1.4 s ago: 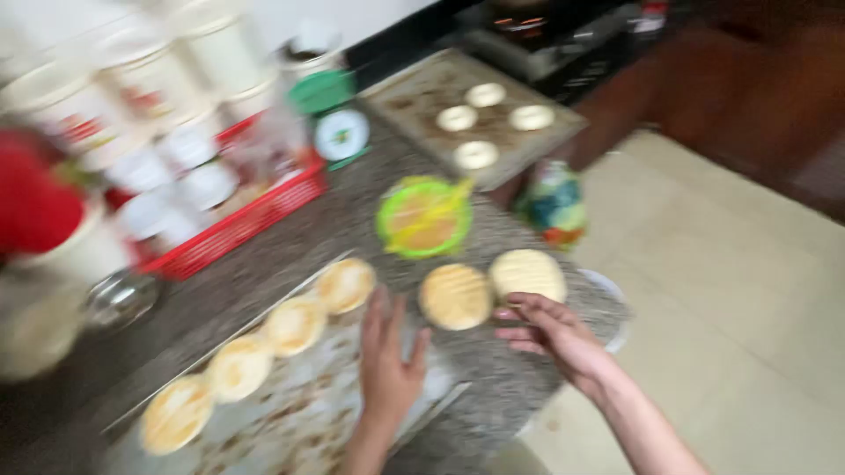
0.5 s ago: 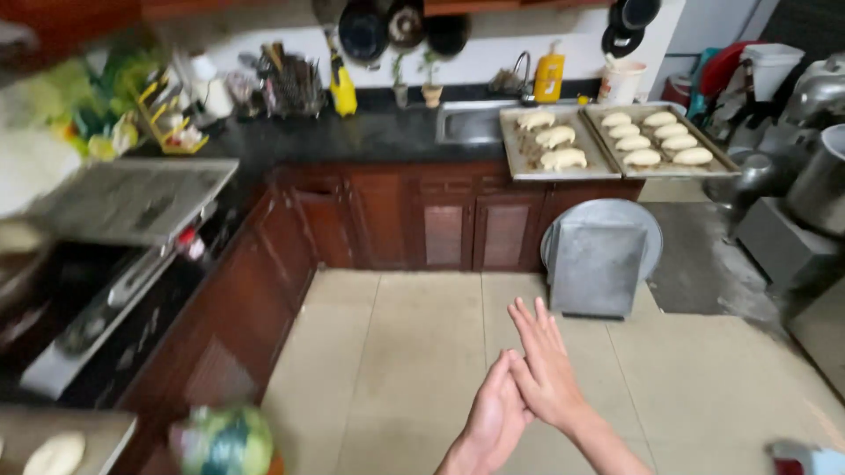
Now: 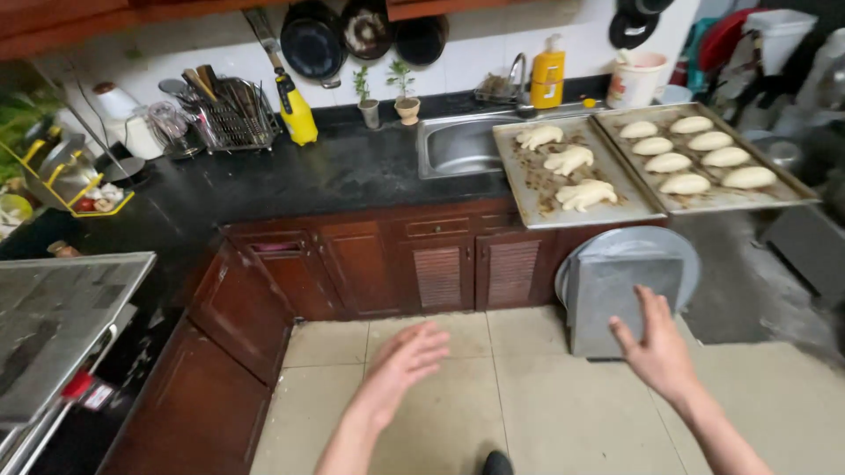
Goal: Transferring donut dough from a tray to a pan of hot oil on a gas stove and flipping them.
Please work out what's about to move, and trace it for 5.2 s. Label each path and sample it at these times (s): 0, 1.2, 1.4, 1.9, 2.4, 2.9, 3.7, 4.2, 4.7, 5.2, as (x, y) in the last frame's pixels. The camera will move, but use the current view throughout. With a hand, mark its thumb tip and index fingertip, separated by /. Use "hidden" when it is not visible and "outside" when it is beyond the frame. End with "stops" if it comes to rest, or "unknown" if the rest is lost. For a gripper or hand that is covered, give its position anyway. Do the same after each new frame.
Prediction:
left hand: (424, 332)/(439, 322) (418, 107)/(424, 111) (421, 112)/(427, 118) (426, 122)/(432, 128) (430, 117)/(434, 124) (411, 126)/(415, 131) (295, 158)/(293, 163) (199, 257)/(171, 250) outside outside
right hand: (614, 323)/(639, 288) (529, 110)/(532, 111) (535, 124)/(537, 127) (554, 155)/(550, 159) (561, 153)/(557, 160) (517, 122)/(515, 131) (309, 164)/(298, 165) (176, 283)/(143, 317) (48, 318)/(36, 351) outside

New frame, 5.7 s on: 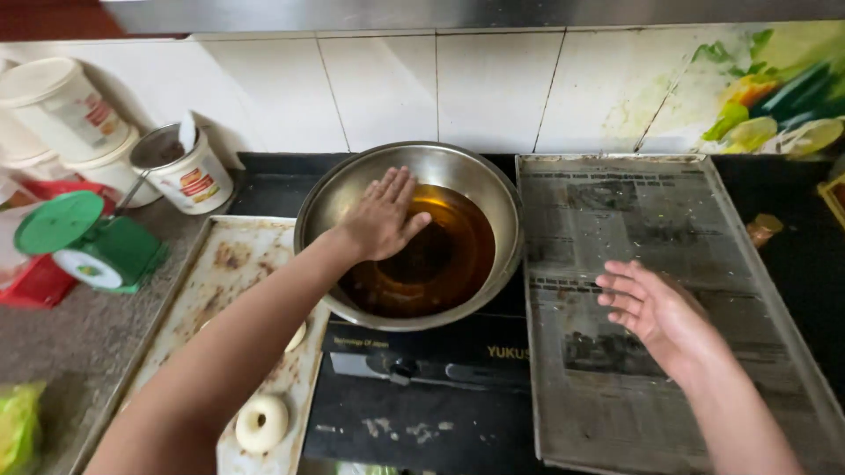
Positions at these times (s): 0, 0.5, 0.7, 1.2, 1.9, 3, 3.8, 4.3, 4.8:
left hand: (429, 215)/(413, 174) (439, 224)/(431, 193) (436, 214)/(425, 180) (279, 353)/(261, 277) unknown
right hand: (631, 267)/(604, 270) (623, 265)/(597, 269) (630, 263)/(609, 265) (449, 286)/(420, 289) unknown

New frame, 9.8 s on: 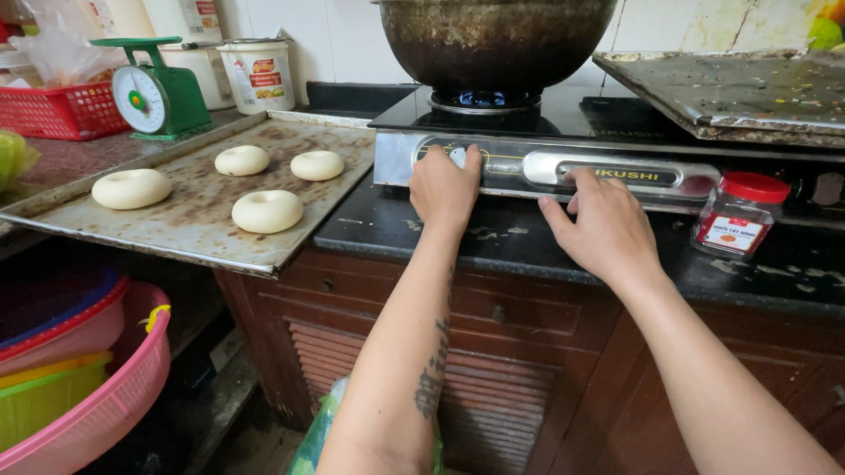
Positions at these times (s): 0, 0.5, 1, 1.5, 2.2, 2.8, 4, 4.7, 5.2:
left hand: (474, 151)/(450, 167) (475, 151)/(450, 167) (474, 151)/(449, 167) (470, 146)/(448, 172) (469, 146)/(448, 172) (470, 146)/(450, 172) (470, 147)/(450, 173) (478, 129)/(454, 174) (69, 93)/outside
right hand: (549, 205)/(571, 184) (550, 206)/(572, 185) (550, 205)/(572, 184) (549, 205)/(571, 185) (549, 204)/(571, 184) (549, 205)/(570, 184) (550, 206)/(572, 186) (534, 227)/(555, 211) (516, 284)/(519, 242)

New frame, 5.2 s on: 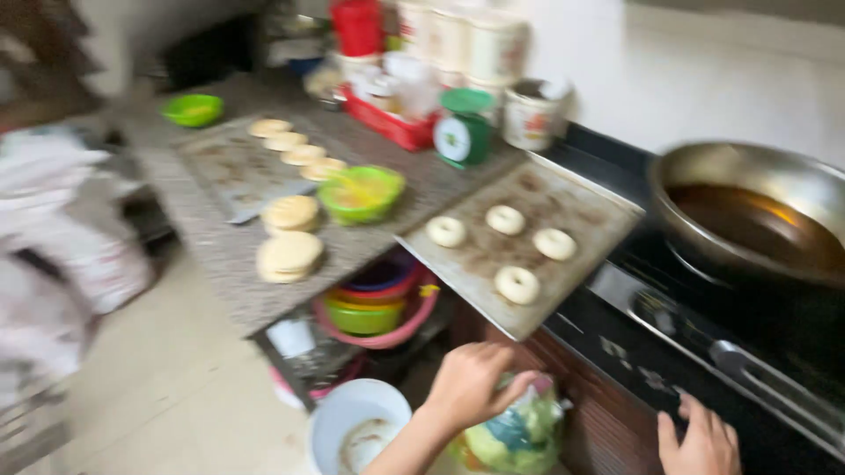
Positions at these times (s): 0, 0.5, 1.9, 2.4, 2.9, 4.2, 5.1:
metal scraper with yellow handle: hidden hidden hidden hidden hidden (204, 197) (163, 171)
white plastic lattice basket: hidden hidden (181, 178) (181, 178) (178, 178) (177, 195) (142, 172)
left hand: (531, 376)/(505, 372) (16, 400)/outside outside (78, 188)/(85, 190) (180, 184)/(181, 194) (195, 204)/(194, 209) (157, 174)/(167, 178)
right hand: (666, 419)/(684, 396) (183, 355)/(181, 360) (52, 144)/(77, 149) (126, 140)/(135, 126) stops

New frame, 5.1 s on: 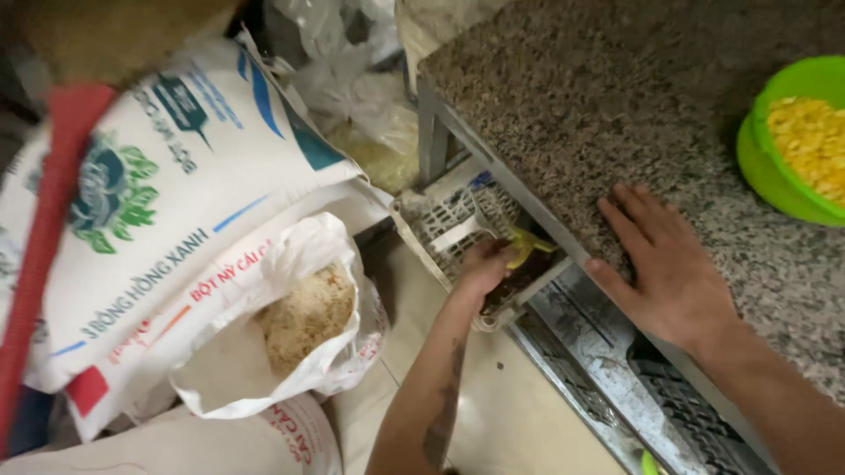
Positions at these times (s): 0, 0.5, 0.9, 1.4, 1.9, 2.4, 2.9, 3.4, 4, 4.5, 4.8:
metal scraper with yellow handle: (524, 245) (458, 299) outside hidden hidden hidden hidden hidden outside hidden hidden
left hand: (511, 252)/(513, 246) (458, 394)/(452, 347) outside unknown
right hand: (593, 265)/(609, 201) (618, 324)/(610, 277) outside unknown

